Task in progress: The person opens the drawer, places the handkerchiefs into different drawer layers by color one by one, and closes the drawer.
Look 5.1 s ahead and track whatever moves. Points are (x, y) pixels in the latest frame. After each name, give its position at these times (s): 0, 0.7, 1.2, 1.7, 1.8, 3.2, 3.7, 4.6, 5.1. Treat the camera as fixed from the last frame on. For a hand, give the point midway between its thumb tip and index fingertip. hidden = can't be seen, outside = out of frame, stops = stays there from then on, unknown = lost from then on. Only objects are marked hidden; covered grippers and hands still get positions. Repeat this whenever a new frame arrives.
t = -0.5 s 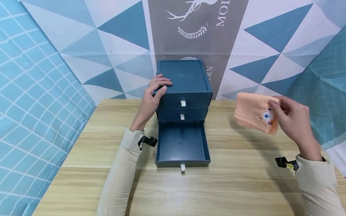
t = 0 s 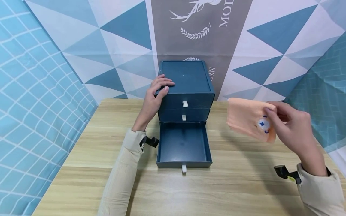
folded orange handkerchief: (251, 120) (224, 135) (202, 139) (186, 141) stops
right hand: (264, 110) (235, 128) (212, 134) (193, 131) (191, 131) (189, 136) (195, 158) (174, 184) (172, 174)

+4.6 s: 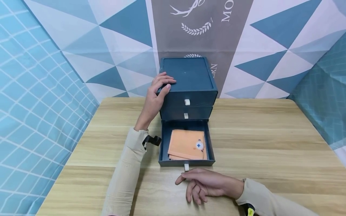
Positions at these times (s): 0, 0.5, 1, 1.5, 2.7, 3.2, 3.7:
dark blue drawer with white pull tab: (187, 146) (187, 144) (187, 143) (186, 139) (186, 132) (185, 127) (184, 124)
right hand: (176, 183) (175, 174) (176, 172) (175, 164) (176, 148) (175, 136) (175, 131)

